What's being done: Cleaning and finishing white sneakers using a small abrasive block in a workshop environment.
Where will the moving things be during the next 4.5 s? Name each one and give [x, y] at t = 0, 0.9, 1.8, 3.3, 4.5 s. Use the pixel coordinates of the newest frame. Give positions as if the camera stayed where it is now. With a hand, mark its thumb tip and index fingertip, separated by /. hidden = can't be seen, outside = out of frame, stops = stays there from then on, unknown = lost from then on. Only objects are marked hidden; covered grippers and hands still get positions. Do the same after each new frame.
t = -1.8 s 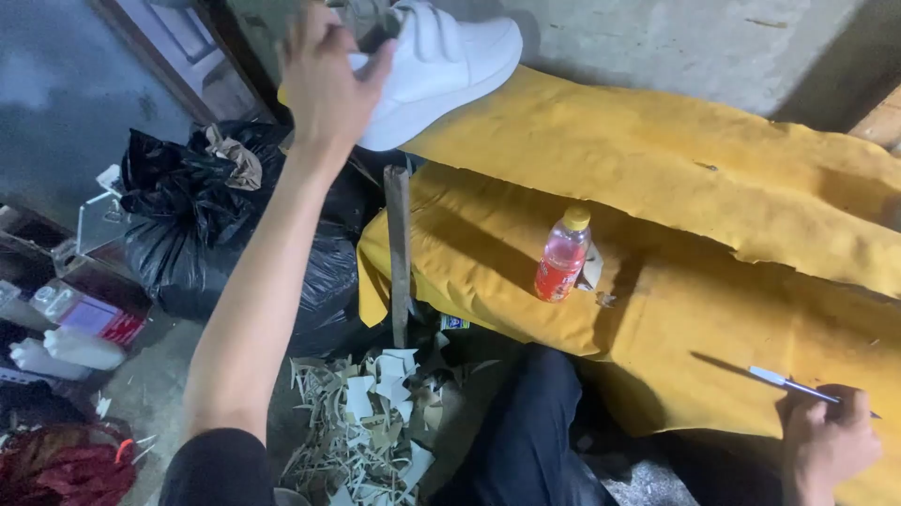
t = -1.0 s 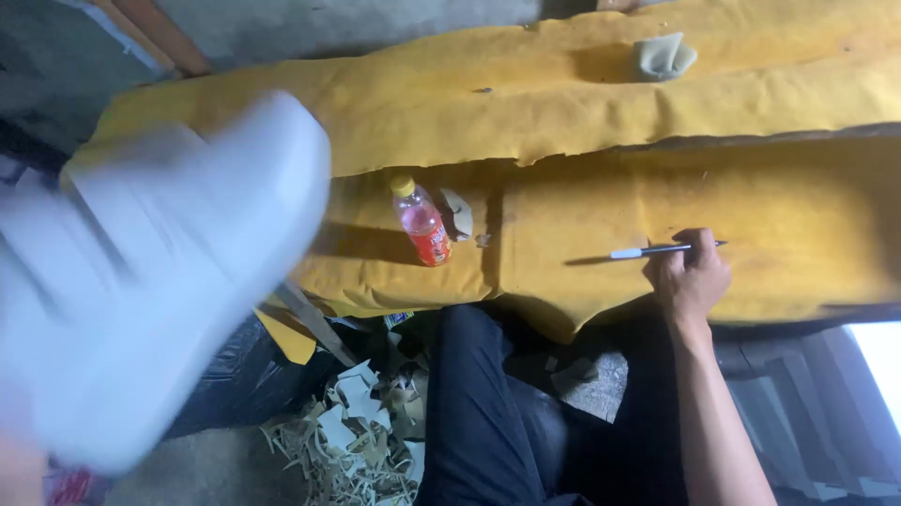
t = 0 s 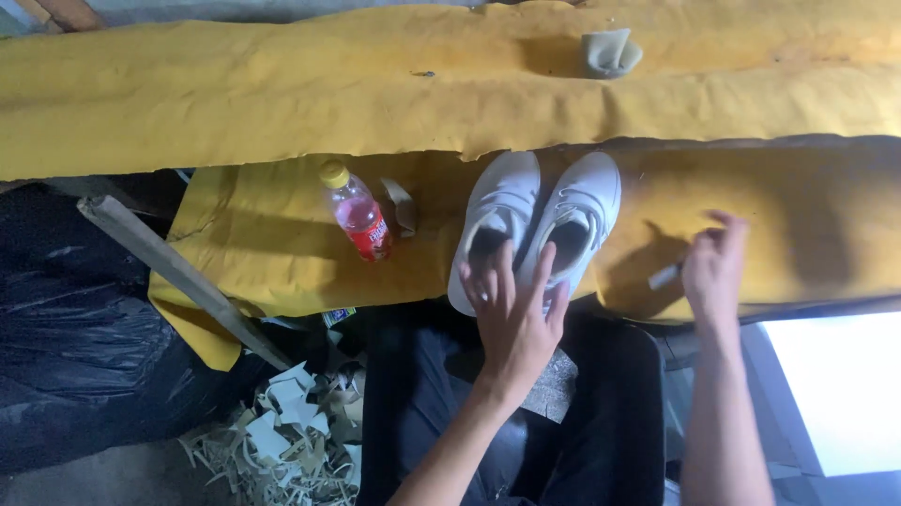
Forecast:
small beige abrasive block: [611, 53] [624, 80] [528, 377] [526, 376] [537, 372]
left hand: [564, 281]/[548, 244] [533, 370]/[534, 362] [520, 382]/[518, 359] [506, 356]/[510, 354] [513, 352]/[532, 362]
right hand: [707, 238]/[707, 216] [597, 70]/[620, 56] [530, 378]/[547, 355] [547, 363]/[538, 365] [538, 365]/[541, 366]

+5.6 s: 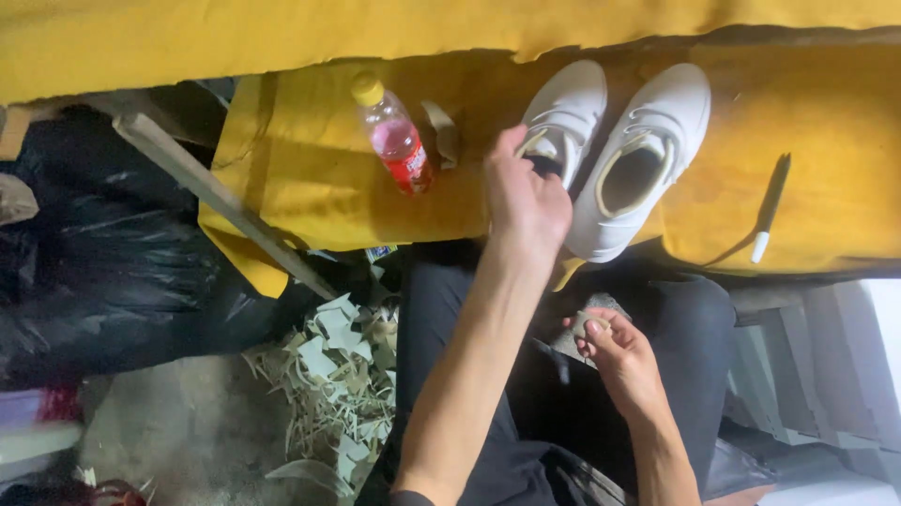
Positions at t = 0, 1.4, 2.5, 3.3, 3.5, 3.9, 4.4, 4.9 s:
white velcro sneaker: [560, 134] [447, 408] [457, 382] [538, 404] stops
small beige abrasive block: [588, 326] hidden hidden [629, 400] [645, 378] [667, 315] [646, 355] [638, 369]
left hand: [519, 130]/[539, 122] [450, 437]/[455, 437] [425, 424]/[443, 399] [507, 415]/[516, 406] [501, 413]/[510, 405] stops
right hand: [589, 322]/[579, 316] [502, 361]/[484, 347] unknown

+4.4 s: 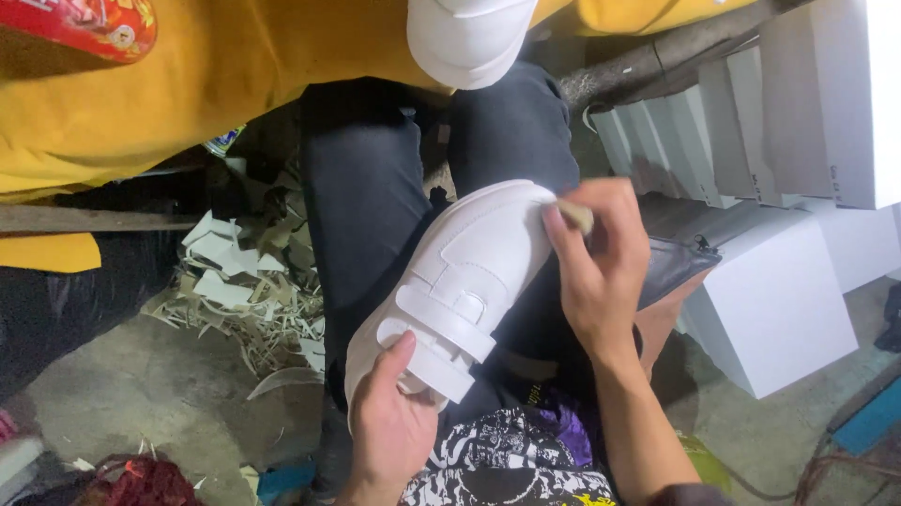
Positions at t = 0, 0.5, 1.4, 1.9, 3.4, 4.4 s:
white velcro sneaker: [453, 295] [457, 297] [457, 317] [463, 322] [495, 350] [506, 362]
small beige abrasive block: [573, 215] [566, 241] [589, 252] [643, 213] hidden [672, 245]
left hand: [405, 341]/[420, 304] [412, 343]/[425, 308] [468, 406]/[469, 376] [482, 433]/[469, 403] [561, 402]/[549, 385] [575, 414]/[561, 387]
right hand: [552, 211]/[553, 210] [549, 236]/[555, 237] [561, 243]/[559, 240] [647, 204]/[628, 223] [561, 283]/[574, 283] [657, 222]/[660, 233]

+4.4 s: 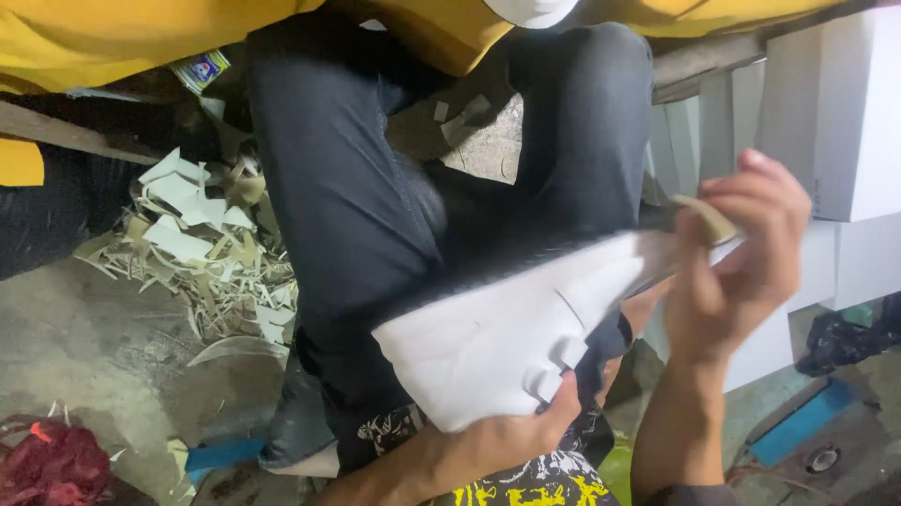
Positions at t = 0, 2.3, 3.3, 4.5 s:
white velcro sneaker: [507, 330] [424, 315] [407, 279] [478, 306]
small beige abrasive block: [707, 221] hidden hidden [574, 314]
left hand: [574, 387]/[561, 360] [438, 301]/[445, 330] [458, 390]/[468, 356] [503, 387]/[526, 339]
right hand: [696, 196]/[696, 208] [446, 327]/[435, 321] [324, 357]/[340, 366] [531, 303]/[549, 298]

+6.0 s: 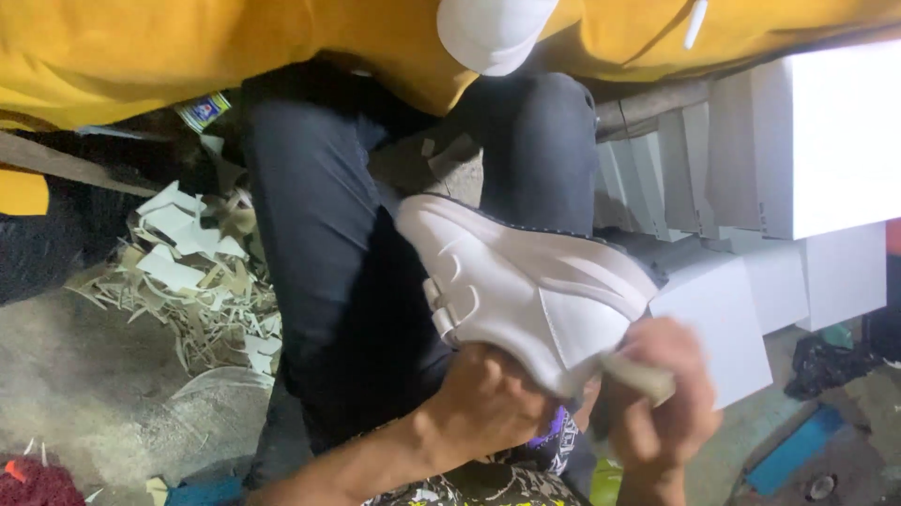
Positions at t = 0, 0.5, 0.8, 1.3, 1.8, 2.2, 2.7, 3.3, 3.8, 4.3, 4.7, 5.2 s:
white velcro sneaker: [524, 292] [503, 281] [502, 276] [506, 280] [498, 283] [494, 280] [479, 283] [470, 310] [435, 307] [429, 288] [431, 294] [427, 283]
small beige abrasive block: [638, 377] [629, 334] [596, 386] [727, 281] [636, 328] [734, 300] [590, 313] [626, 298] [564, 381] hidden hidden hidden
left hand: [551, 386]/[522, 410] [533, 373]/[511, 411] [530, 374]/[529, 395] [558, 393]/[524, 430] [553, 403]/[551, 394] [558, 394]/[530, 423] [561, 379]/[557, 387] [561, 420]/[526, 423] [487, 447]/[471, 438] [435, 418]/[404, 415] [438, 412]/[390, 408] [443, 400]/[440, 378]
right hand: [627, 365]/[627, 353] [607, 323]/[614, 323] [604, 344]/[609, 342] [697, 270]/[695, 274] [639, 347]/[609, 336] [709, 287]/[707, 285] [582, 327]/[580, 318] [607, 295]/[607, 289] [550, 386]/[549, 360] [462, 350]/[432, 354] [470, 318]/[464, 331] [414, 321]/[404, 321]

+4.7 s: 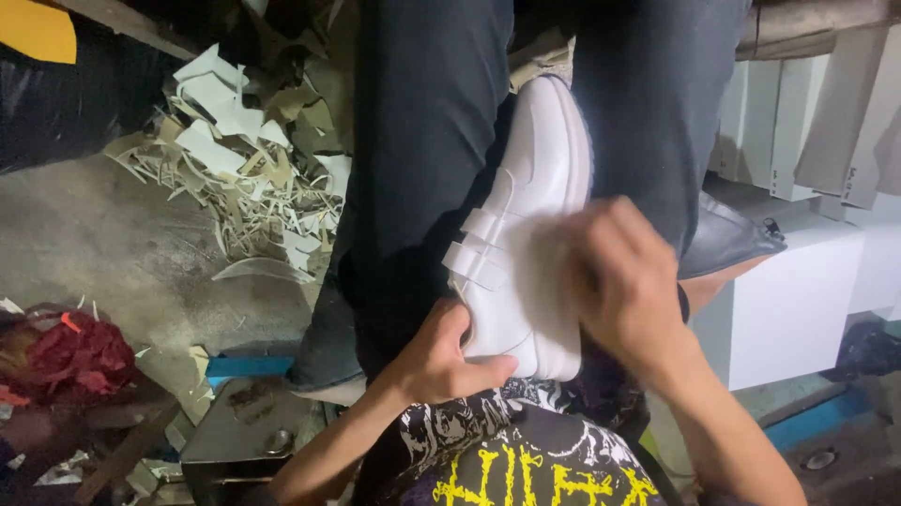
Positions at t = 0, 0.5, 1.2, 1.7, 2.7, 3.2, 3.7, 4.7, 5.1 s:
white velcro sneaker: [524, 232] [522, 219] [522, 224] [521, 224] [534, 236] [531, 239] [536, 236] [564, 231] [561, 202]
small beige abrasive block: hidden hidden [544, 308] [538, 213] [602, 226] [605, 180] [624, 131] [867, 158] hidden
left hand: [513, 365]/[460, 351] [524, 355]/[521, 329] [533, 344]/[530, 312] [531, 338]/[524, 285] [530, 358]/[492, 354] [534, 358]/[499, 349] [564, 362]/[527, 385] [513, 398]/[484, 265] [529, 387]/[514, 305]
right hand: [580, 273]/[568, 286] [517, 267]/[503, 264] [554, 294]/[541, 291] [539, 210]/[533, 211] [600, 215]/[599, 207] [617, 176]/[602, 170] [620, 131]/[615, 124] [836, 157]/[816, 156] [585, 301]/[567, 291]

